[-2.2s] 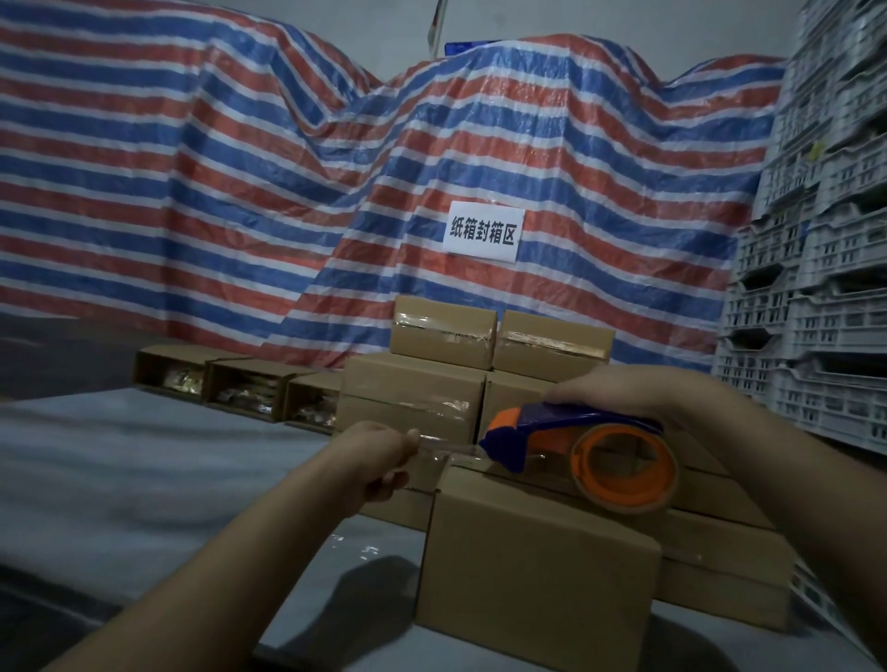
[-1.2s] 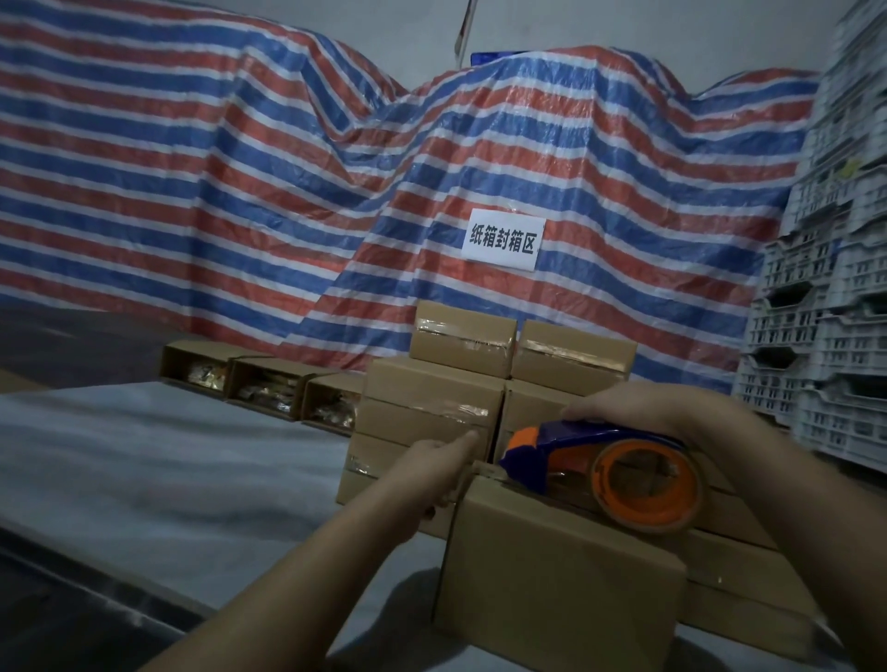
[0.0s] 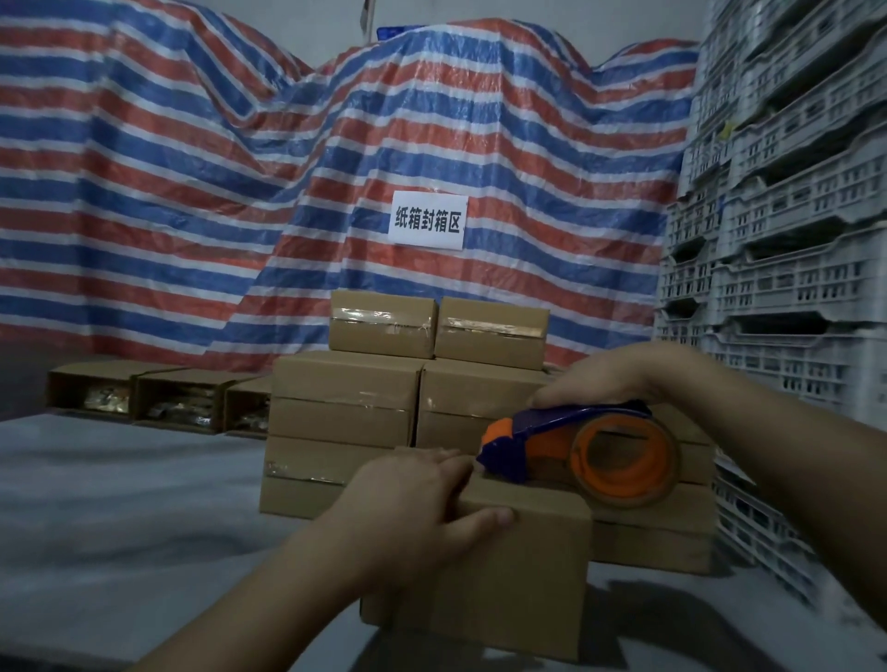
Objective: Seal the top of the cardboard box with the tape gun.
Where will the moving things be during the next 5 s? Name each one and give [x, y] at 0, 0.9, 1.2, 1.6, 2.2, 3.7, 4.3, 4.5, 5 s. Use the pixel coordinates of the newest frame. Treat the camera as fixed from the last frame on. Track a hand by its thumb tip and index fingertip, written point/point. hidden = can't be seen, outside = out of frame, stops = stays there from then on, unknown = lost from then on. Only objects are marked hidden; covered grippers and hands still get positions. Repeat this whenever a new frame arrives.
orange and blue tape gun: [579, 448] [662, 465] [729, 447] [697, 457] [713, 536] [712, 597] stops
brown cardboard box: [478, 557] [473, 555] [468, 552] [470, 556] [453, 551] [450, 553] [451, 553] [453, 555] [536, 424]
left hand: [514, 515]/[480, 474] [599, 537]/[548, 484] [597, 534]/[545, 490] [606, 549]/[564, 480] [595, 550]/[556, 474] [590, 563]/[551, 466] [408, 475]/[383, 425] [391, 505]/[388, 460] [455, 372]/[462, 369]
right hand: [520, 398]/[547, 427] [586, 413]/[626, 440] [640, 388]/[703, 436] [600, 420]/[651, 413] [640, 475]/[712, 493] [567, 443]/[523, 429] [555, 497]/[552, 448] [544, 521]/[536, 474] [656, 423]/[633, 397]

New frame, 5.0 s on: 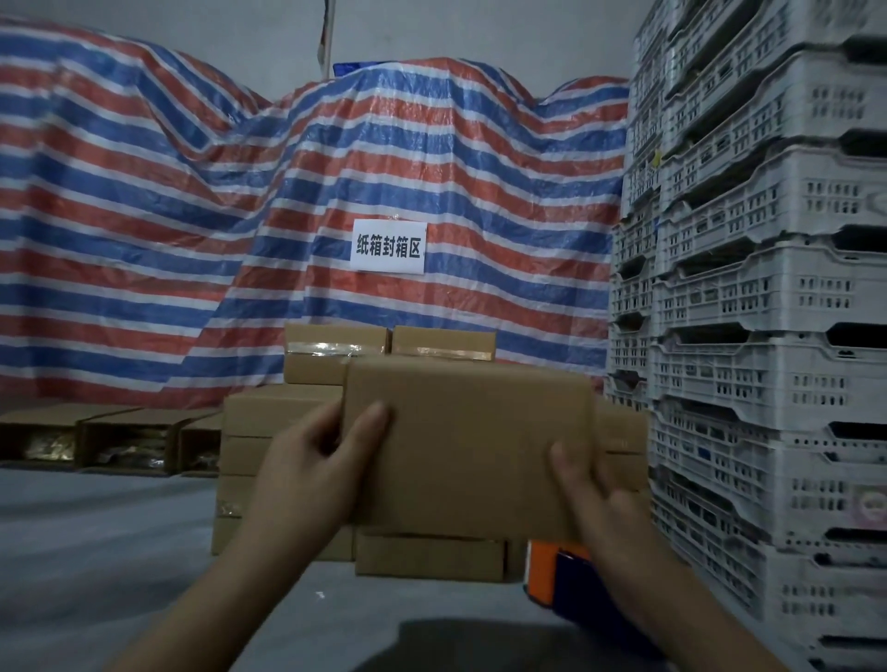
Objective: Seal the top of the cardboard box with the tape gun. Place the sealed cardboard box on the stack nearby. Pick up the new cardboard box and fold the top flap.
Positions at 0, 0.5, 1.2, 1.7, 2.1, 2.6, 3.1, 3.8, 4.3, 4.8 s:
brown cardboard box: [471, 448] [577, 309] [544, 370] stops
brown cardboard box: [201, 445] [201, 445] [201, 445] [201, 445] [201, 445] [201, 445] [201, 445] [229, 438] [225, 446] [115, 463]
left hand: [377, 409]/[391, 403] [556, 340]/[517, 250] [530, 345]/[512, 343] [519, 298]/[514, 321] [429, 280]/[421, 317] [156, 318]/[159, 351] [113, 414]/[108, 447] [104, 467]/[105, 478] [111, 464]/[113, 479] [55, 404]/[37, 404]
right hand: [559, 443]/[553, 418] [630, 277]/[616, 299] [584, 330]/[580, 358] [590, 313]/[585, 330] [511, 288]/[513, 307] [295, 281]/[302, 304] [170, 364]/[177, 376] [215, 441]/[230, 416] [218, 442]/[228, 426] [122, 417]/[122, 407]

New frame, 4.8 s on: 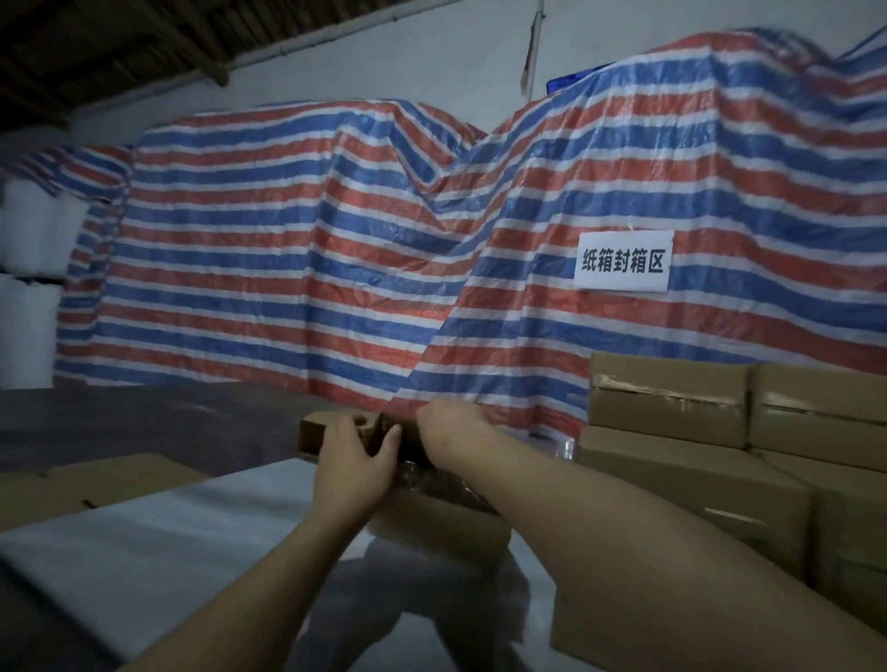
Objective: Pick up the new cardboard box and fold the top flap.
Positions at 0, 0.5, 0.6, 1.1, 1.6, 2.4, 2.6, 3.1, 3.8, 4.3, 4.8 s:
brown cardboard box: [441, 499] [523, 539] [635, 567] outside outside outside outside outside outside outside outside
left hand: [394, 426]/[379, 424] [500, 340]/[499, 358] [591, 358]/[597, 391] outside outside outside outside outside outside outside outside/[859, 559]
right hand: [436, 445]/[433, 432] [547, 392]/[536, 402] [650, 420]/[617, 419] outside outside outside outside outside outside outside outside

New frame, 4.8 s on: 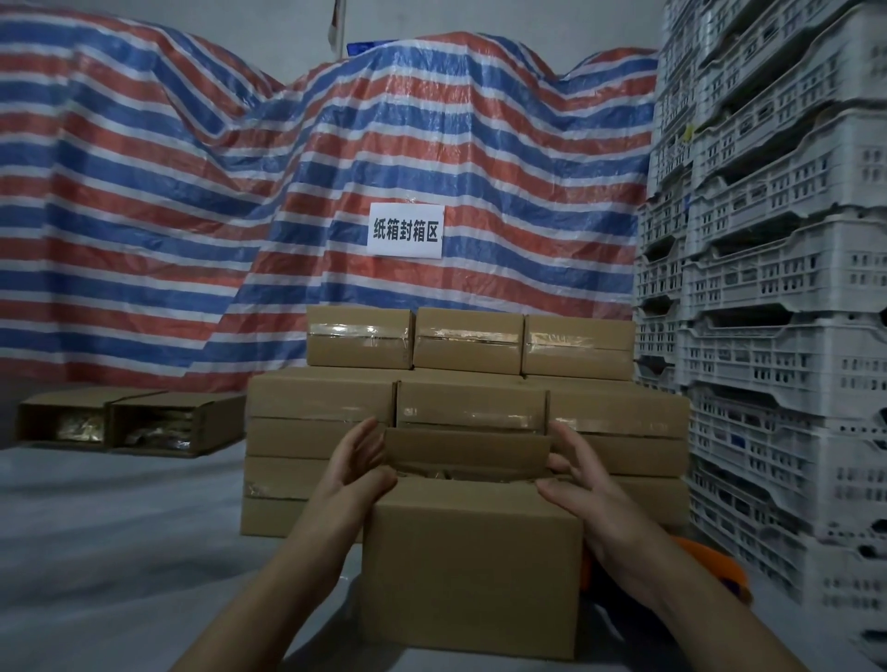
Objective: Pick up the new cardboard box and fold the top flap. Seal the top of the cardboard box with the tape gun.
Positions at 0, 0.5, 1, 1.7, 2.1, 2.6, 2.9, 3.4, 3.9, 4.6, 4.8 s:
orange and blue tape gun: [700, 571] [700, 571] [700, 571] [631, 529] [539, 404] [504, 413] [499, 416] [534, 430] [510, 441] stops
left hand: [394, 470]/[380, 414] [389, 472]/[394, 481] [526, 516]/[518, 475] [505, 457]/[510, 461] [440, 384]/[476, 439] [411, 381]/[437, 418] [419, 422]/[430, 425] [373, 404]/[384, 424] [359, 455]/[366, 480] [376, 489]/[368, 507] [349, 467]/[355, 486]
right hand: [529, 479]/[547, 418] [533, 479]/[515, 472] [557, 449]/[524, 460] [618, 493]/[662, 547] [526, 339]/[520, 374] [476, 350]/[484, 392] [471, 351]/[485, 393] [491, 371]/[516, 407] [455, 391]/[498, 417] [455, 392]/[489, 417] [456, 397]/[479, 419]

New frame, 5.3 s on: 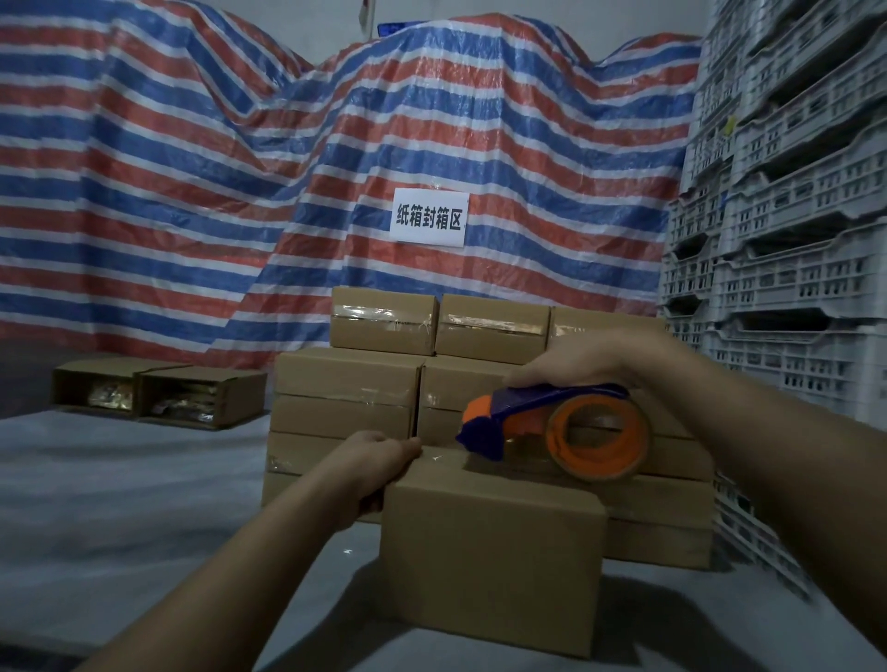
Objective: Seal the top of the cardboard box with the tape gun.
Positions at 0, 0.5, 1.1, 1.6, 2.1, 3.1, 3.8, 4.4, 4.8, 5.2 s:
orange and blue tape gun: [557, 427] [620, 438] [695, 437] [704, 479] [736, 495] [721, 585] stops
brown cardboard box: [492, 551] [491, 550] [488, 551] [485, 547] [481, 547] [475, 548] [480, 549] [486, 546] [463, 430] [391, 276]
left hand: [423, 441]/[417, 460] [402, 400]/[406, 427] [520, 509]/[496, 468] [631, 541]/[589, 460] [617, 536]/[577, 478] [619, 538]/[586, 478] [639, 498]/[631, 434] [389, 484]/[397, 459] [366, 364]/[390, 373] [298, 221]/[317, 241]
right hand: [498, 373]/[530, 402] [542, 399]/[583, 408] [602, 393]/[656, 419] [610, 423]/[663, 452] [632, 451]/[681, 447] [628, 378]/[601, 392] [598, 436]/[562, 406] [552, 517]/[566, 477] [539, 416]/[543, 375] [440, 234]/[436, 269]

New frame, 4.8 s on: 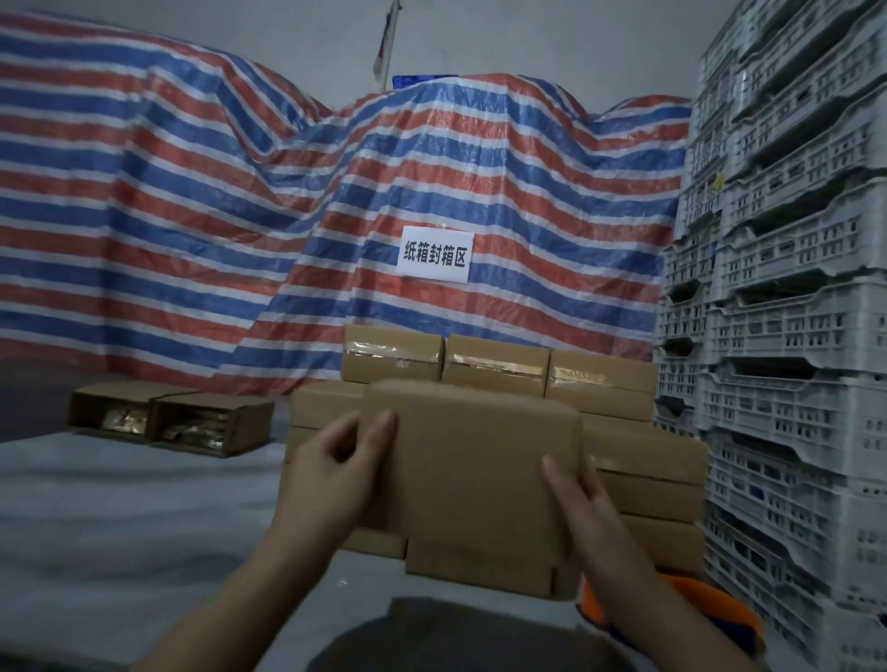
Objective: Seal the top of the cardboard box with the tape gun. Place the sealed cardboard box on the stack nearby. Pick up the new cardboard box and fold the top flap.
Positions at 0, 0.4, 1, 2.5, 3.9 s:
brown cardboard box: [468, 468] [402, 318] [381, 363] stops
brown cardboard box: [208, 424] [208, 424] [208, 424] [208, 424] [153, 392]
left hand: [388, 409]/[407, 416] [325, 271]/[341, 289] [315, 319]/[323, 344] [135, 446]/[134, 462] [47, 398]/[57, 420]
right hand: [540, 461]/[543, 420] [452, 286]/[446, 315] [445, 338]/[441, 365] [182, 406]/[208, 387] [218, 336]/[218, 337]

